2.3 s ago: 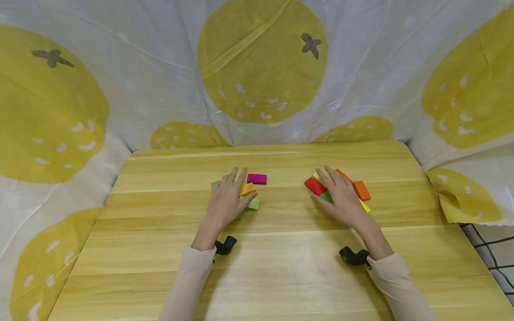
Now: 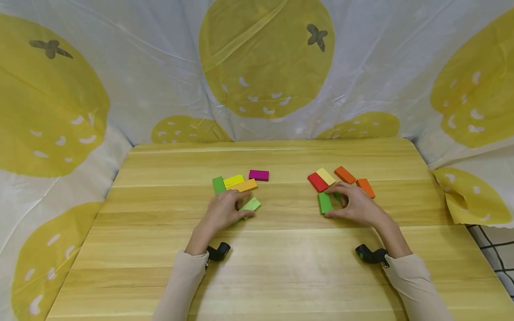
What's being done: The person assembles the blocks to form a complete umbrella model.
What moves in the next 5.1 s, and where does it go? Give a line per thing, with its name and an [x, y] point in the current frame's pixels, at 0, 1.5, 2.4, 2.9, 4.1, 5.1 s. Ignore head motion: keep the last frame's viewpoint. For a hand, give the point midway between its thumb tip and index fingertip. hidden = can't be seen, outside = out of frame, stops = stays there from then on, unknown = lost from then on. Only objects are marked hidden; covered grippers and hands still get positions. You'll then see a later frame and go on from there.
light green block: [251, 206] [251, 211] [262, 198] [280, 184] stops
green block: [325, 202] [317, 204] [303, 209] [292, 213] [286, 205] [285, 206]
left hand: [248, 209] [249, 215] [260, 200] [278, 185] [280, 184] [281, 189]
right hand: [320, 205] [312, 206] [299, 211] [286, 216] [282, 208] [317, 193]

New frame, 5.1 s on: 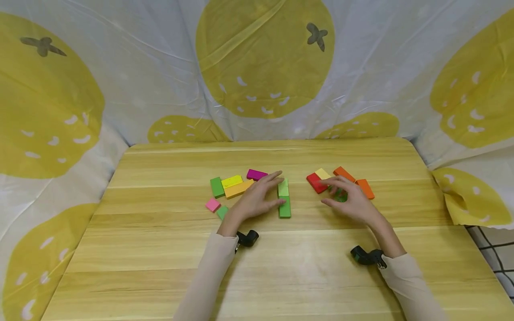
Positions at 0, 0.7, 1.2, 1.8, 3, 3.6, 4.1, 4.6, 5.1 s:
green block: [284, 207] [285, 206] [285, 206] [286, 204] hidden [286, 195] stops
green block: [341, 195] [341, 195] [338, 200] [324, 206] [295, 217] [290, 220] stops
left hand: [280, 190] [279, 200] [279, 201] [280, 198] unknown
right hand: [316, 194] [332, 199] [332, 202] [316, 209] [288, 219] [284, 222] stops

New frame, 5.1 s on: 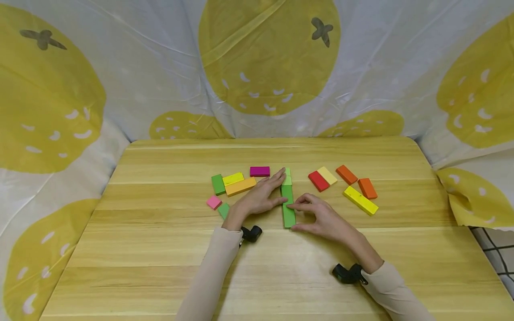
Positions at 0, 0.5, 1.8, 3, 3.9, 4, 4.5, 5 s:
light green block: [287, 177] [288, 176] [286, 177] [288, 186] [288, 190] stops
green block: [288, 194] [287, 195] [288, 195] [289, 208] [289, 211] stops
green block: [289, 217] [290, 217] [290, 218] [290, 231] [290, 236] stops
long yellow block: [361, 200] [361, 200] [360, 199] [315, 187] [303, 181] stops
left hand: [282, 187] [284, 190] [286, 198] [287, 212] unknown
right hand: [284, 219] [294, 207] [350, 194] [309, 188] [298, 179] [297, 180] unknown

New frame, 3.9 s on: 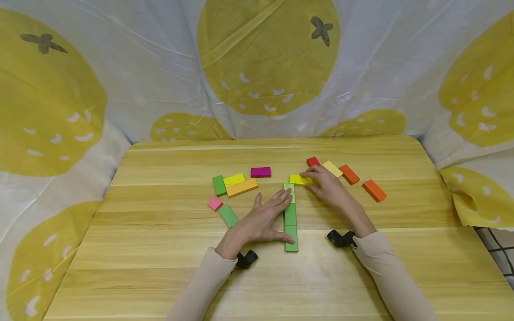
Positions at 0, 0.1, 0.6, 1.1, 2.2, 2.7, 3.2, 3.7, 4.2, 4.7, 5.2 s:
long light orange block: [242, 187] [242, 187] [242, 187] [242, 187] [243, 188] [248, 188] [265, 183] [269, 180] [273, 179] stops

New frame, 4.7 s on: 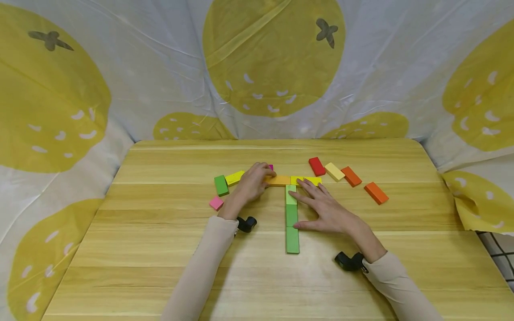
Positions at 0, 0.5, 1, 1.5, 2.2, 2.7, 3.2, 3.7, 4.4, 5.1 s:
red block: [316, 167] [316, 167] [316, 167] [316, 167] [318, 166] [328, 167] [329, 171] [326, 171] [324, 170] [322, 171]
left hand: [267, 180] [283, 189] [293, 208] [296, 211] unknown

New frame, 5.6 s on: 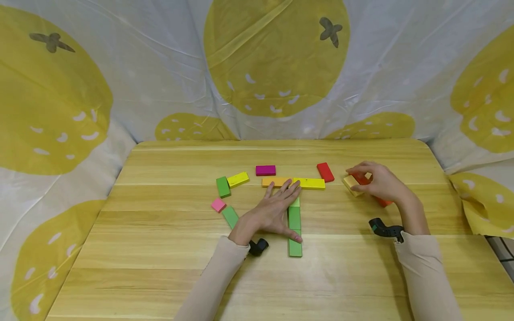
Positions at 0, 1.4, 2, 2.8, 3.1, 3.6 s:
cream block: [352, 184] [347, 179] [343, 176] [328, 154] [318, 154] hidden
right hand: [344, 181] [343, 181] [340, 176] [323, 156] [315, 153] unknown

